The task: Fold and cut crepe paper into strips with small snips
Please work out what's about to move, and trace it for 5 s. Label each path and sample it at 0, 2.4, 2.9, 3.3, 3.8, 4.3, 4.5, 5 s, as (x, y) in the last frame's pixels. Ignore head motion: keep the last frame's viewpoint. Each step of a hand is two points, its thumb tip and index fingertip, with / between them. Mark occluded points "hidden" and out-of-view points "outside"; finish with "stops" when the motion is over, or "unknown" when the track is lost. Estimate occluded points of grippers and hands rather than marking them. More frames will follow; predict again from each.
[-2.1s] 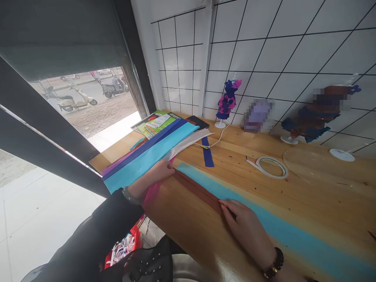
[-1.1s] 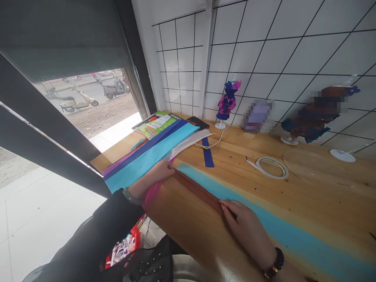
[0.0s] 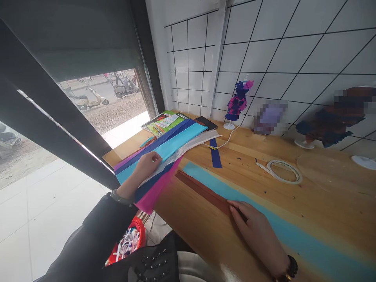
bunch of light blue, navy and white crepe sheets: (162, 151) (160, 141) (158, 136) (159, 138) (159, 139) (159, 140) (159, 143) (156, 144)
left hand: (162, 158)/(160, 161) (154, 155)/(159, 149) (147, 151)/(151, 151) unknown

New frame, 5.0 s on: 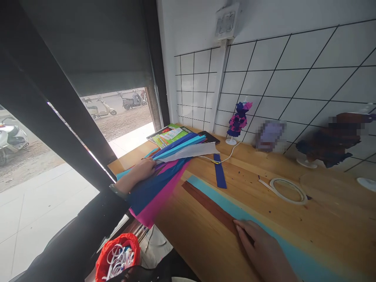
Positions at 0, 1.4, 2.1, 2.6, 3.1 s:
dark teal crepe paper sheet: (155, 185) (155, 185) (155, 185) (164, 176) (158, 179)

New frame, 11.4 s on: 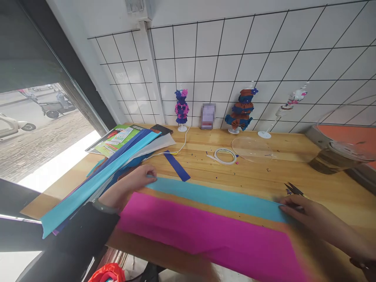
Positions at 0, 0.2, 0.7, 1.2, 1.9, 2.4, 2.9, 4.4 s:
magenta crepe paper sheet: (206, 233) (206, 233) (206, 233) (206, 233) (206, 233) (206, 233) (206, 233) (218, 208)
light blue crepe paper strip: (214, 197) (213, 190) (214, 187) (210, 186) (212, 186) (216, 180) (210, 172) (208, 174)
short dark blue paper strip: (177, 166) (177, 166) (176, 166) (176, 154) (157, 147) (153, 153) stops
left hand: (158, 179)/(156, 178) (154, 174)/(152, 173) (173, 165)/(181, 163) (171, 158)/(171, 159) (165, 163)/(165, 156) (167, 171)/(163, 170) (163, 164)/(164, 159) (164, 184)/(159, 184)
right hand: (281, 206)/(286, 212) (281, 195)/(281, 202) (267, 190)/(264, 188) (268, 187)/(264, 189) (267, 188)/(264, 187) (268, 185)/(265, 183) (272, 177)/(272, 176) unknown

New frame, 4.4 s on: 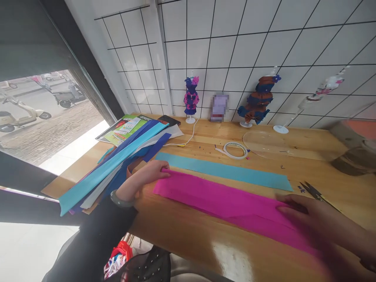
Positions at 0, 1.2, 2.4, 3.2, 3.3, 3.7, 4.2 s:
left hand: (171, 174)/(166, 174) (172, 162)/(173, 158) (178, 167)/(179, 165) (177, 168)/(178, 166) (177, 169)/(178, 166) (176, 168)/(178, 166) (171, 170)/(173, 165)

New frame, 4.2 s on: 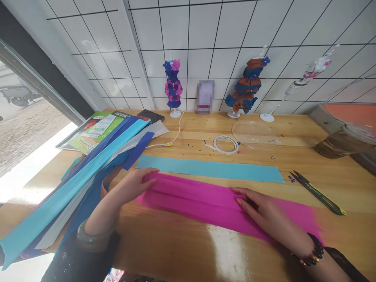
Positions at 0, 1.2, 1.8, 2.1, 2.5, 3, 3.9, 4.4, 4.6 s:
left hand: (157, 180)/(159, 171) (155, 184)/(156, 170) (156, 184)/(156, 171) (155, 184)/(156, 171) (153, 185)/(156, 172) (152, 185)/(154, 168) (220, 257)/(220, 212) stops
right hand: (238, 200)/(230, 191) (249, 204)/(236, 195) (246, 208)/(241, 209) (245, 208)/(241, 208) (244, 210)/(234, 198) (243, 208)/(233, 197) (252, 203)/(241, 191) (215, 242)/(211, 215) (214, 239)/(215, 214)

